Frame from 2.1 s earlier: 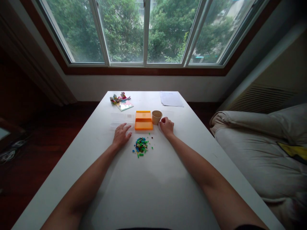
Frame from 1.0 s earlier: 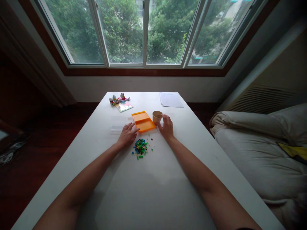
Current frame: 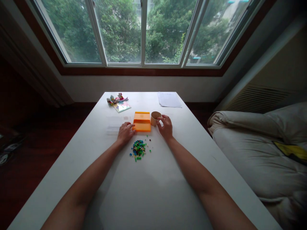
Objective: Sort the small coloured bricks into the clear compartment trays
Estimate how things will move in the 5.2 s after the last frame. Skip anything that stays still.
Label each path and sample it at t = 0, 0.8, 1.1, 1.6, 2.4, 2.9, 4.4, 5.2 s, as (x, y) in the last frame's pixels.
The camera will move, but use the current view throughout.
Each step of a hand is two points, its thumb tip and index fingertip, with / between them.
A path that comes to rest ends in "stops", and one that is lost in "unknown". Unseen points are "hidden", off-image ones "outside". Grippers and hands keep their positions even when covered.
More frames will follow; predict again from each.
left hand: (135, 130)/(135, 126) (123, 128)/(124, 124) (126, 129)/(126, 126) (126, 128)/(126, 127) (126, 128)/(126, 127) (129, 130)/(131, 128) (132, 146)/(134, 136) (132, 146)/(133, 136)
right hand: (159, 121)/(158, 119) (165, 121)/(163, 122) (161, 124)/(161, 126) (160, 124)/(161, 127) (161, 124)/(161, 127) (157, 127)/(156, 129) (155, 145)/(153, 135) (155, 146)/(155, 135)

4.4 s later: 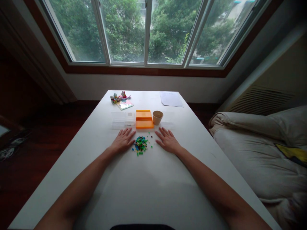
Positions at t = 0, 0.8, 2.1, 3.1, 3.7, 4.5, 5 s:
pile of small coloured bricks: (141, 144) (141, 144) (144, 143) (143, 139) stops
left hand: (135, 141)/(137, 132) (135, 141)/(136, 131) (151, 147)/(157, 139) (142, 144)/(145, 132) (135, 132)/(136, 127) (135, 132)/(136, 130) (138, 138)/(140, 132)
right hand: (157, 141)/(156, 132) (158, 142)/(157, 132) (159, 140)/(158, 132) (148, 150)/(144, 138) (156, 129)/(154, 128) (154, 131)/(153, 129) (152, 134)/(151, 130)

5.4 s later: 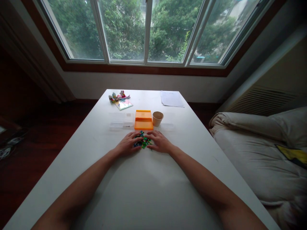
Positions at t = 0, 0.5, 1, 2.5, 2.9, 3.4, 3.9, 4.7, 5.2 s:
left hand: (140, 147)/(144, 138) (139, 143)/(143, 140) (135, 141)/(140, 141) (140, 142)/(144, 137) (138, 140)/(142, 138) (137, 139)/(140, 138) (140, 146)/(144, 145) (142, 150)/(148, 147) (141, 145)/(147, 141)
right hand: (148, 146)/(144, 136) (150, 138)/(149, 134) (150, 142)/(149, 136) (148, 142)/(145, 138) (147, 149)/(143, 144) (148, 146)/(144, 143) (150, 144)/(146, 142) (155, 135)/(154, 135) (153, 136)/(153, 134)

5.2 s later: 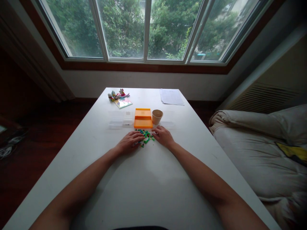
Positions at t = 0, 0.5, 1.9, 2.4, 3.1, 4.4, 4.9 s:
left hand: (140, 143)/(146, 139) (128, 134)/(133, 132) (135, 138)/(136, 138) (135, 137)/(136, 138) (131, 133)/(132, 133) (122, 127)/(123, 125) (132, 136)/(134, 135)
right hand: (152, 134)/(152, 132) (152, 134)/(151, 133) (150, 136)/(149, 136) (150, 136)/(149, 136) (150, 136)/(149, 136) (144, 141)/(142, 140) (143, 143)/(140, 141)

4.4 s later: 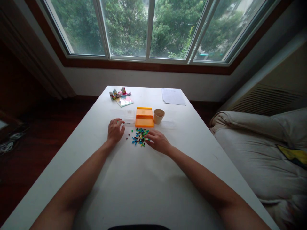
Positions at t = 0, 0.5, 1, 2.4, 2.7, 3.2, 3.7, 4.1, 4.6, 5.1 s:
thin dark green brick: hidden hidden hidden hidden hidden hidden (122, 122) (115, 119) (115, 120) hidden
left hand: (124, 126)/(125, 123) (134, 135)/(136, 134) (134, 135)/(136, 136) (136, 138)/(138, 138) (135, 138)/(137, 138) (135, 136)/(136, 137) (121, 124)/(121, 123) (113, 121)/(113, 121) (113, 121)/(112, 121) (119, 122)/(119, 123)
right hand: (146, 141)/(144, 139) (145, 142)/(142, 140) (147, 141)/(145, 141) (173, 120)/(174, 119) (175, 120)/(174, 118) (176, 121)/(175, 119) (175, 122)/(173, 120) (173, 122)/(171, 121) (167, 125)/(165, 124) (151, 136)/(148, 136)

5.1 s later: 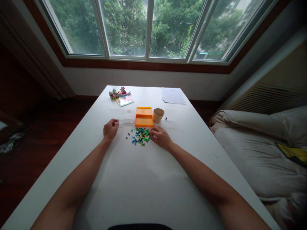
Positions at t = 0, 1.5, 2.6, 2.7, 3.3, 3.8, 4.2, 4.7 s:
left hand: (118, 122)/(118, 122) (131, 131)/(133, 130) (120, 122)/(122, 121) (118, 122)/(119, 119) (119, 123)/(120, 120) (126, 127)/(128, 127) (129, 130)/(132, 131) (132, 132)/(135, 132)
right hand: (150, 136)/(148, 135) (150, 136)/(149, 136) (151, 135)/(150, 135) (151, 135)/(150, 136) (154, 131)/(153, 131) (163, 124)/(162, 122) (172, 121)/(171, 117) (167, 123)/(164, 122)

